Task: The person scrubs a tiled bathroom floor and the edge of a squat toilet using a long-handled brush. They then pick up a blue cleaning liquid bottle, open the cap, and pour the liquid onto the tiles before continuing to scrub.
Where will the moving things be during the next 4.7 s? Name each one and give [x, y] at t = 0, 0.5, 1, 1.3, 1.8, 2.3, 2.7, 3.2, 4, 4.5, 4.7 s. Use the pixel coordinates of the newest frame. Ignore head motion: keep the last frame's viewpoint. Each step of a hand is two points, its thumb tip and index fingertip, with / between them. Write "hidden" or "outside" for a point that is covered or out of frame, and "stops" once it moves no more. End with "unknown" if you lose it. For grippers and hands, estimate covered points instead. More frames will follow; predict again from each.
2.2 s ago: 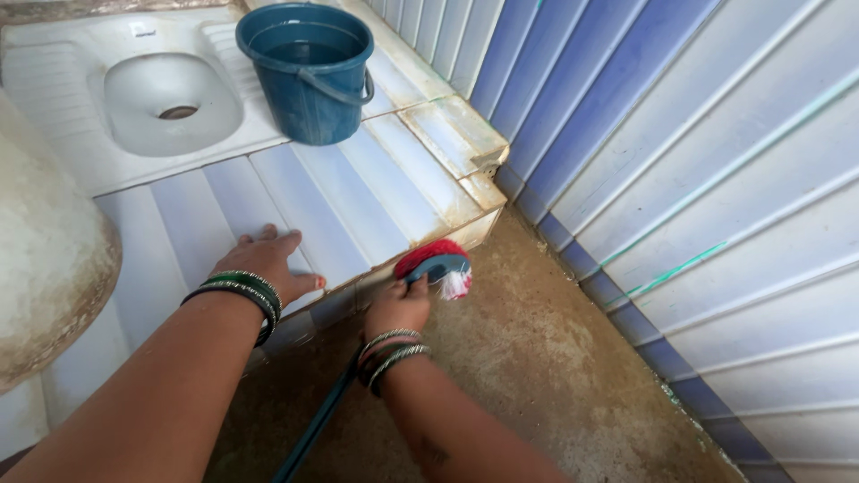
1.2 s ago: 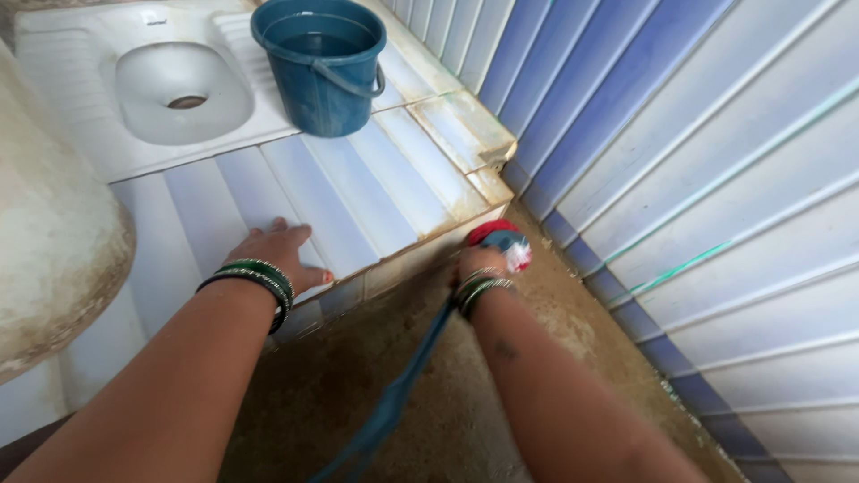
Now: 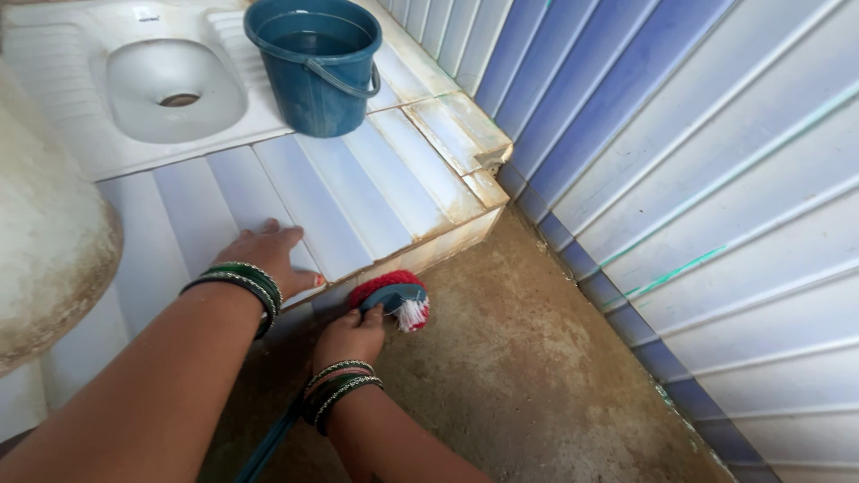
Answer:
long-handled teal brush with red bristles: [298, 405] [384, 356] [427, 316] [363, 368] [399, 347] [445, 308] [462, 321] [434, 314] [416, 324] [443, 310] [385, 347]
right hand: [368, 304]/[373, 298] [425, 270]/[438, 265] [465, 247]/[458, 242] [420, 274]/[440, 261] [447, 259]/[456, 250] [480, 226]/[481, 218] [473, 233]/[477, 223] [457, 242]/[461, 237] [461, 250]/[470, 242] [484, 238]/[478, 235] [448, 258]/[447, 253]

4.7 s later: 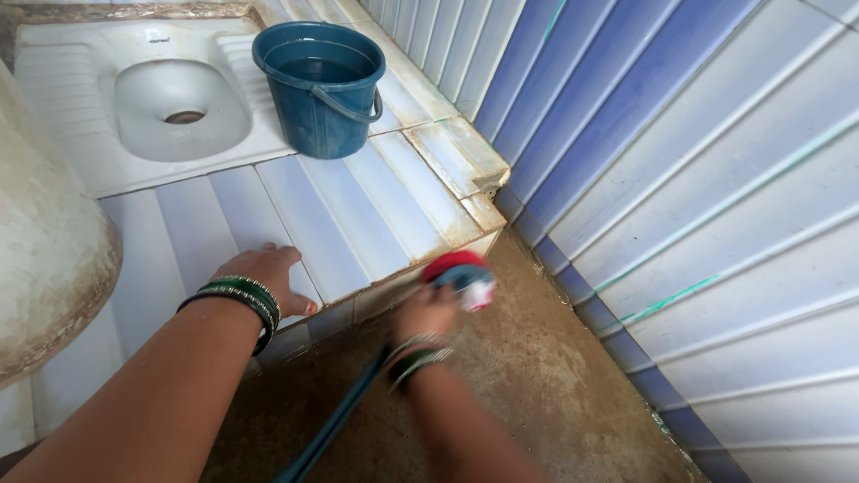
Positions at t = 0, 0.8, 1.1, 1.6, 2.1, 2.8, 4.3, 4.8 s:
long-handled teal brush with red bristles: [376, 368] [355, 385] [428, 344] [403, 346] [425, 302] outside outside outside
left hand: [310, 310]/[290, 258] [311, 310]/[290, 257] [311, 310]/[290, 257] [311, 312]/[292, 261] [364, 273]/[334, 267] [337, 46]/[330, 53] [254, 111]/[188, 79] [240, 48]/[175, 3]
right hand: [441, 278]/[440, 273] [403, 302]/[420, 294] [447, 268]/[454, 267] [454, 276]/[437, 273] [470, 227]/[471, 221] [346, 129]/[314, 160] outside outside

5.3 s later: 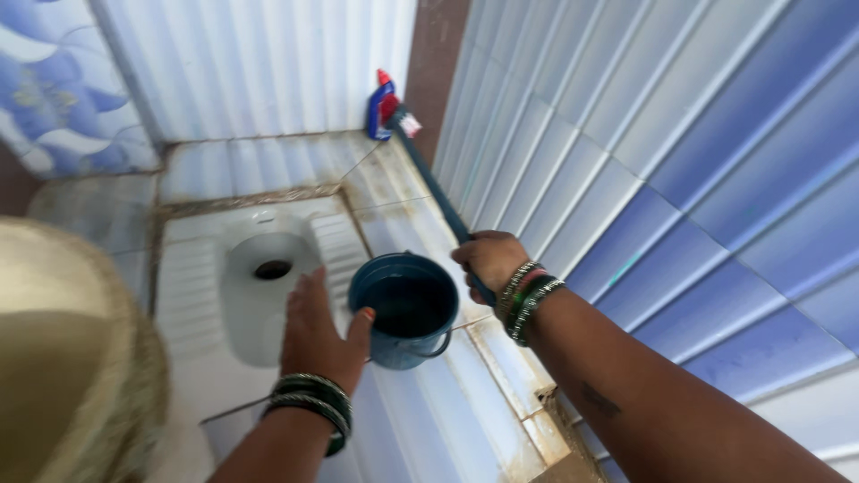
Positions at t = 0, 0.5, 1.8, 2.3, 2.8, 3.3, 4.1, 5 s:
long-handled teal brush with red bristles: [438, 196] [465, 49] [447, 14] [433, 8] [411, 2] outside [395, 47] [399, 72]
blue cleaner bottle with red cap: [380, 110] [380, 110] [380, 110] [380, 110] [380, 110] [380, 110] [380, 110] [391, 59]
left hand: [367, 314]/[319, 266] [271, 150]/[167, 74] [221, 31]/outside outside outside outside [208, 34]/outside [207, 58]/[132, 13]
right hand: [455, 250]/[458, 251] [480, 129]/[485, 135] [478, 71]/[492, 69] [460, 60]/[470, 58] [434, 41]/[438, 50] [429, 35]/[436, 41] [428, 66]/[436, 76] [441, 92]/[452, 90]

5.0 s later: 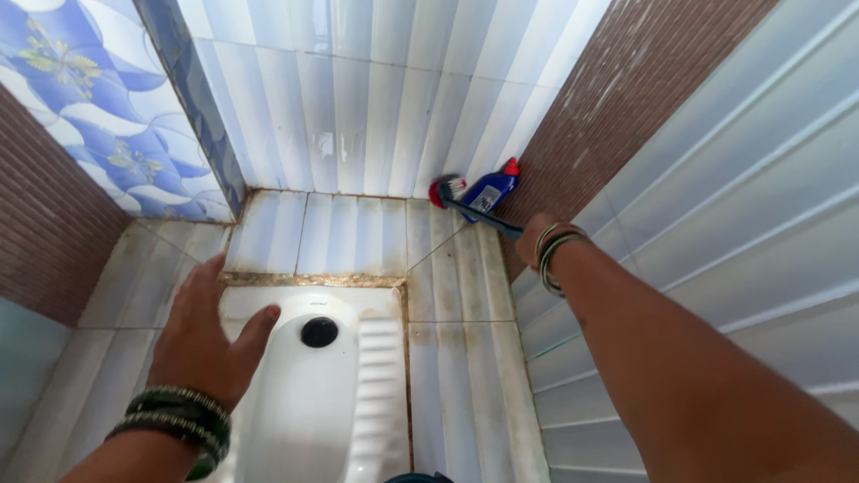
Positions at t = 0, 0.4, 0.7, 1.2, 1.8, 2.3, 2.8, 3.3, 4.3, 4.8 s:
long-handled teal brush with red bristles: [491, 221] [500, 226] [490, 244] [521, 305] [501, 222] [524, 250] [528, 343] [542, 436] outside outside
blue cleaner bottle with red cap: [489, 193] [498, 188] [491, 184] [497, 182] [490, 186] [508, 214] [514, 288] [535, 365] outside outside
left hand: [272, 309]/[214, 253] [280, 316]/[225, 260] [281, 319]/[225, 266] [286, 321]/[230, 268] [249, 325]/[191, 271] [232, 336]/[164, 292] [285, 358]/[232, 297] [359, 433]/[316, 360] outside outside
right hand: [531, 258]/[545, 257] [531, 250]/[531, 263] [512, 275]/[514, 288] [538, 343]/[535, 359] [536, 241]/[530, 235] [566, 294]/[575, 288] [559, 394]/[554, 389] outside outside outside

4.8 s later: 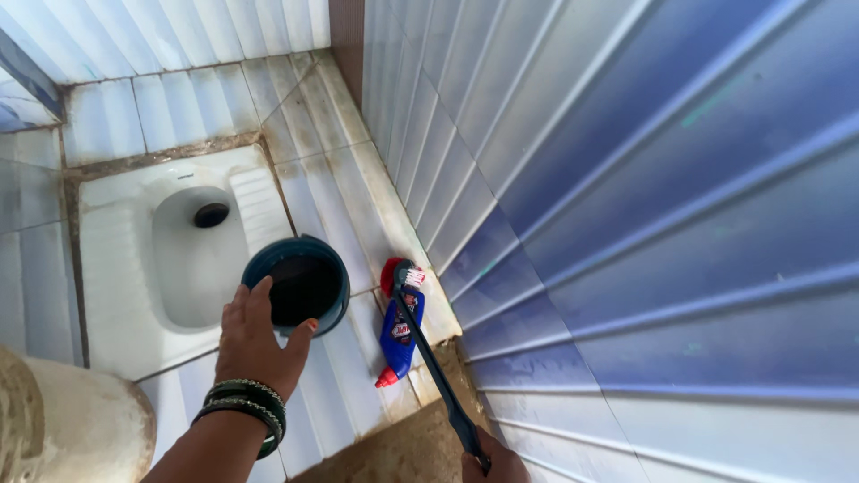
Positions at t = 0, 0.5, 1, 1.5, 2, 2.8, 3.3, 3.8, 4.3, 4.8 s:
long-handled teal brush with red bristles: [434, 368] [430, 387] [411, 387] [433, 362] [451, 345] [446, 344] [438, 325] [434, 336] [410, 335] [370, 347]
blue cleaner bottle with red cap: [400, 333] [404, 347] [407, 354] stops
left hand: [310, 326]/[264, 279] [294, 388]/[249, 338] [240, 414]/[187, 361] [243, 338]/[194, 272] [241, 335]/[183, 273] [299, 411]/[254, 354] [357, 380]/[313, 322] [356, 363]/[325, 306] [364, 362]/[337, 309] [373, 326]/[348, 284]
right hand: [473, 456]/[484, 429] outside/[474, 465] outside [415, 466]/[418, 474] [441, 436]/[439, 449] [469, 457]/[468, 472] [463, 416]/[462, 425] [441, 423]/[444, 418] [394, 444]/[405, 409] [435, 344]/[448, 326]

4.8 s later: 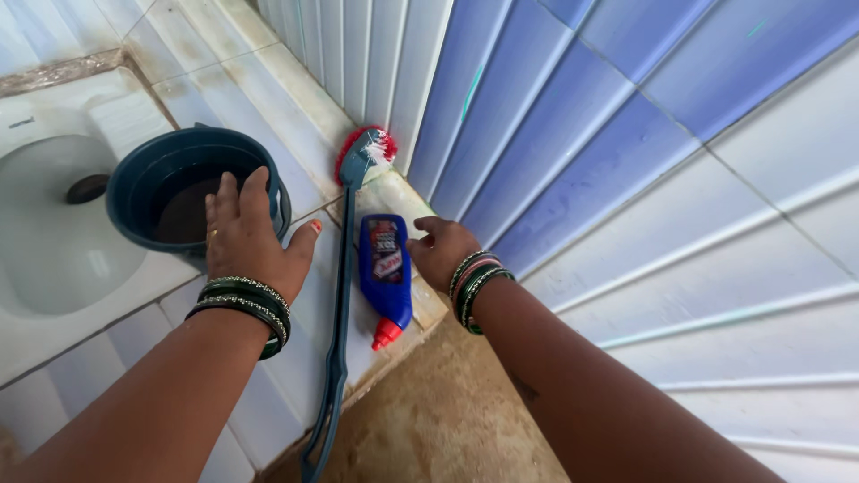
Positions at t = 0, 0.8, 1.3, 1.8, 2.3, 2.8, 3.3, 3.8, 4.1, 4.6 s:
blue cleaner bottle with red cap: [385, 274] [385, 274] [385, 274] [391, 278] [394, 275] [424, 272] [438, 311] [444, 328] [430, 320] [422, 333]
left hand: [317, 226]/[262, 167] [382, 185]/[362, 113] [407, 243]/[398, 178] [378, 296]/[389, 257] [380, 320]/[388, 275] [427, 319]/[403, 253] [449, 335]/[440, 300] [451, 345]/[453, 315] [440, 338]/[438, 311] [438, 352]/[435, 313]
right hand: [410, 244]/[420, 224] [410, 220]/[411, 187] [420, 318]/[379, 271] [398, 363]/[391, 289] [388, 368]/[387, 320] [462, 294]/[459, 287] [495, 269]/[492, 269] [499, 265]/[484, 272] [475, 290]/[499, 263] [470, 293]/[489, 264]

